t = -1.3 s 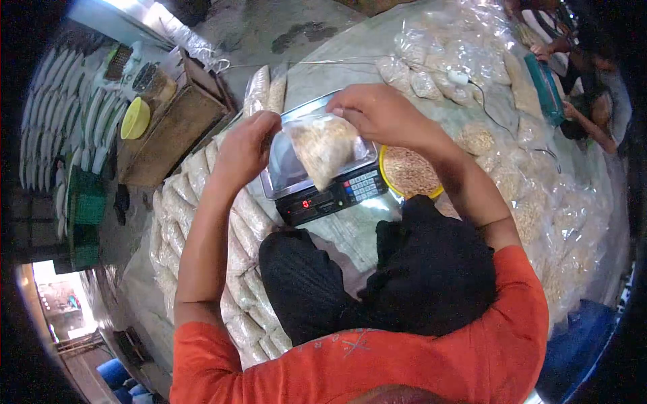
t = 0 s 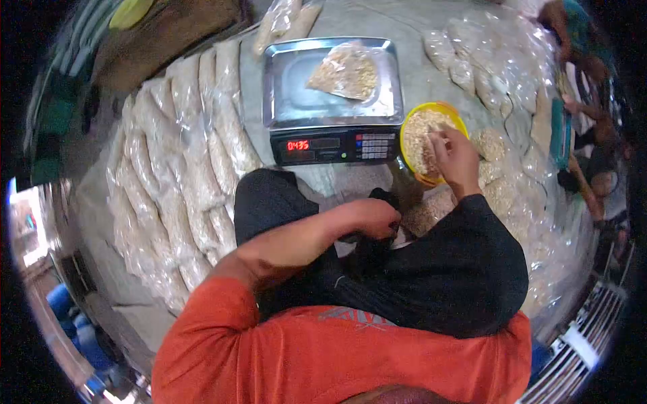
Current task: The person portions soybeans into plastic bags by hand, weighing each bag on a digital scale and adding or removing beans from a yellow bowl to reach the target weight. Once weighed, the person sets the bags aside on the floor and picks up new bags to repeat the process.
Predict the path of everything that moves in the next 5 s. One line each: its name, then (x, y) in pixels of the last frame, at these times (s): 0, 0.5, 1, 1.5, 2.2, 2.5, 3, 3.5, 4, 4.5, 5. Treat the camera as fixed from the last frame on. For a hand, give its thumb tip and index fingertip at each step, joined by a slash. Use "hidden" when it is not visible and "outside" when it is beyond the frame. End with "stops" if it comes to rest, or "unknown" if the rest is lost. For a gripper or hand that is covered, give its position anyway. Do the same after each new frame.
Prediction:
clear plastic bag of soybeans: (345, 73) (345, 73) (345, 73) (345, 73) (345, 73) (345, 73) (355, 67) (550, 187) (534, 174) (542, 169) (542, 169)
clear plastic bag of soybeans: hidden hidden hidden hidden hidden hidden hidden hidden (511, 82) (511, 82) (490, 66)
left hand: (390, 229)/(391, 221) (392, 229)/(380, 221) (397, 229)/(384, 224) (396, 223)/(380, 218) (403, 217)/(396, 209) (406, 214)/(402, 209) (379, 198)/(383, 194) (411, 227)/(404, 220) (423, 209)/(414, 205) (419, 205)/(411, 206) (412, 208)/(401, 207)
right hand: (434, 137)/(441, 121) (393, 87)/(392, 71) (426, 145)/(429, 130) (458, 133)/(449, 128) (444, 128)/(449, 128) (418, 117)/(431, 94) (395, 63)/(390, 61) (575, 180)/(576, 183) (549, 198)/(549, 200) (523, 86)/(526, 94) (506, 48)/(511, 55)

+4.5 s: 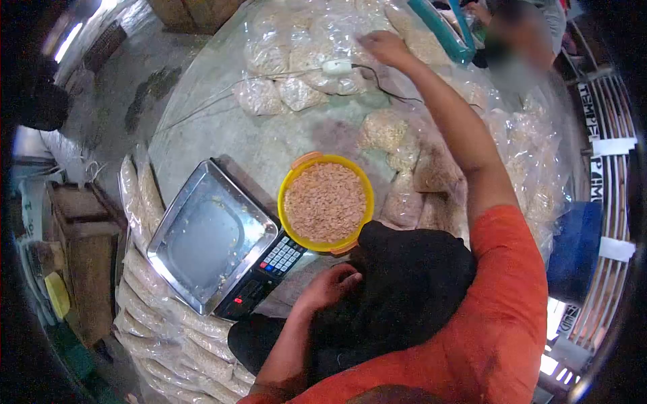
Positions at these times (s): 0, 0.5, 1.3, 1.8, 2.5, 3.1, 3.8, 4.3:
clear plastic bag of soybeans: (342, 42) (314, 55) (196, 253) (222, 243) stops
left hand: (357, 273)/(354, 272) (352, 282)/(347, 280) (339, 291)/(338, 284) (350, 297)/(343, 292) (350, 297)/(343, 290) (265, 272)/(244, 257) (296, 290)/(284, 279) (324, 294)/(314, 278)
right hand: (361, 40)/(372, 42) (306, 25)/(319, 24) (186, 222)/(186, 224) (261, 232)/(265, 242) (303, 240)/(297, 217) (232, 235)/(230, 224) (295, 225)/(290, 200) (314, 233)/(304, 213)

